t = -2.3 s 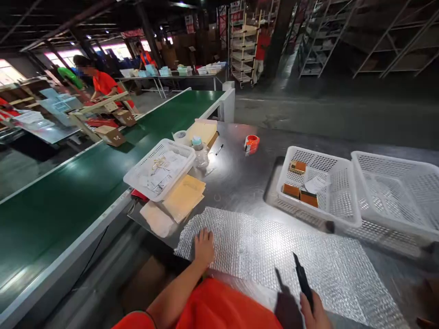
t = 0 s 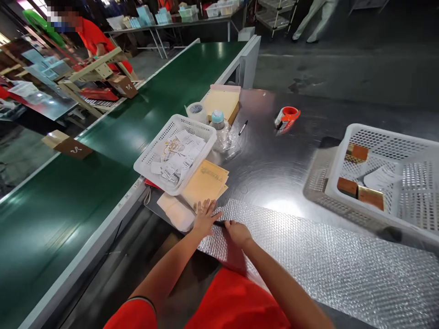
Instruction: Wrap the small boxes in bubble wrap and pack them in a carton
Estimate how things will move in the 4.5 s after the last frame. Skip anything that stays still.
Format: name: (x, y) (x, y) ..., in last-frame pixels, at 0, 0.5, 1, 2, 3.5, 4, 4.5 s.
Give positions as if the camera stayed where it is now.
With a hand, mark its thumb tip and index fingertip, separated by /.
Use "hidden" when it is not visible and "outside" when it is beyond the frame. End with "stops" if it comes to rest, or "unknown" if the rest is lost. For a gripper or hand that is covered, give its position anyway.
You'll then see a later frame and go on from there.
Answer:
black utility knife: hidden (222, 226) (219, 226) (248, 232) (291, 248) (383, 281) outside
bubble wrap sheet: (316, 260) (326, 266) (318, 262) (329, 267) (327, 269) (324, 268) (310, 264)
left hand: (213, 236)/(222, 212) (211, 234)/(221, 212) (211, 228)/(218, 216) (206, 227)/(216, 214) (279, 261)/(269, 230) (276, 260)/(269, 231) (275, 257)/(269, 231)

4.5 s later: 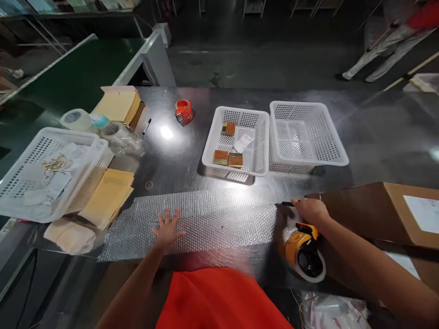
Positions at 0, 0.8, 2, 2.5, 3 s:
black utility knife: (287, 204) (145, 166) stops
bubble wrap sheet: (195, 222) (199, 223) (190, 224) (182, 222) (173, 219)
left hand: (182, 229)/(177, 210) (160, 241)/(161, 223) unknown
right hand: (304, 205)/(299, 204) (172, 193)/(175, 183) (195, 238)/(195, 219) unknown

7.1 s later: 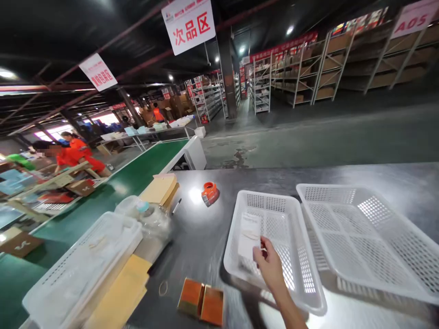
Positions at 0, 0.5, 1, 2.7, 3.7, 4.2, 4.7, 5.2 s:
white paper shipping label: (249, 235) outside outside outside outside stops
thick orange and gold box: (213, 305) (213, 305) (213, 305) (213, 305) (213, 305) (211, 302) outside outside
small orange and gold box: (191, 295) (191, 295) (191, 295) (191, 295) (191, 295) (192, 296) (190, 302) outside
right hand: (254, 244)/(254, 237) outside outside outside outside (217, 328)/(213, 287) outside/(221, 328) outside

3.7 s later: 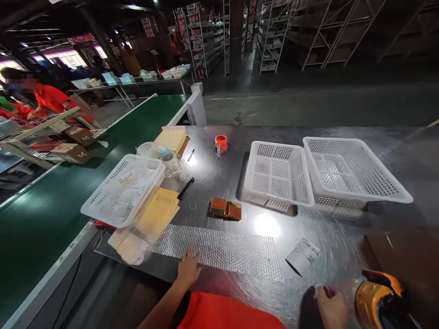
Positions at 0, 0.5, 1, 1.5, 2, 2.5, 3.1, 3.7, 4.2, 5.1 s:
thick orange and gold box: (234, 211) (232, 212) (248, 225) (266, 260) (275, 285) (259, 283) (267, 275) (261, 270) (242, 266) (244, 240)
small orange and gold box: (218, 206) (219, 209) (221, 210) (219, 241) (221, 261) (217, 269) (222, 263) (230, 274) (222, 270) (206, 257)
left hand: (198, 269)/(201, 250) (210, 221)/(211, 205) (220, 218)/(218, 208) (214, 245)/(217, 234) (213, 270)/(216, 248) (210, 276)/(212, 254) (216, 267)/(221, 252) (231, 271)/(233, 269) (230, 275)/(228, 268) (198, 268)/(198, 265)
right hand: (317, 277)/(320, 280) (239, 223)/(234, 204) (250, 224)/(247, 219) (270, 260)/(258, 257) (279, 267)/(266, 261) (265, 262)/(258, 271) (262, 283)/(261, 272) (254, 279)/(250, 265) (235, 278)/(230, 281) (254, 244)/(237, 222)

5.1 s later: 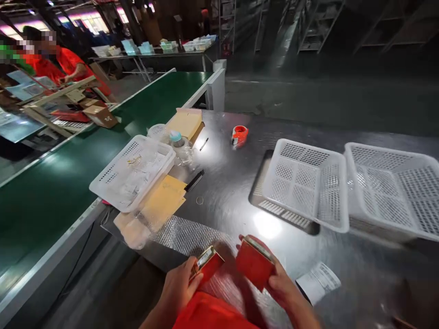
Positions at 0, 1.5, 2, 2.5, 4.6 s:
bubble wrap sheet: (206, 242) (206, 242) (206, 242) (206, 242) (211, 251)
thick orange and gold box: (255, 262) hidden (295, 318) (251, 267) (253, 267)
small orange and gold box: (208, 263) (209, 202) stops
left hand: (198, 274)/(198, 269) (214, 211)/(219, 207) (219, 273)/(235, 264) (214, 282)/(228, 263) (250, 265)/(245, 264)

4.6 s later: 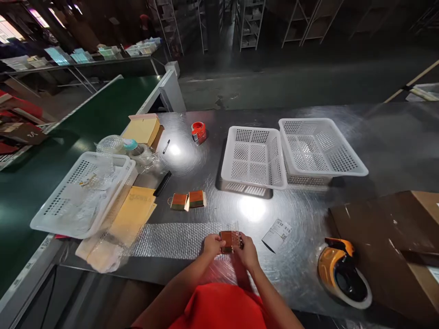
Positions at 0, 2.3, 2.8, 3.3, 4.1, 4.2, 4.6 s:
bubble wrap sheet: (185, 240) (173, 244) (179, 240) (165, 241) (164, 256) (168, 253) (172, 255)
thick orange and gold box: (230, 241) (221, 242) (230, 243) (212, 238) (222, 240) (230, 237) (228, 237)
left hand: (227, 241)/(223, 242) (213, 244)/(215, 242) (221, 244)/(223, 242) (208, 236)/(212, 240) unknown
right hand: (237, 246)/(236, 235) (225, 239)/(226, 235) (235, 243)/(240, 242) (208, 240)/(215, 236) (220, 243)/(232, 234) (227, 242)/(240, 232) (226, 242)/(236, 231)

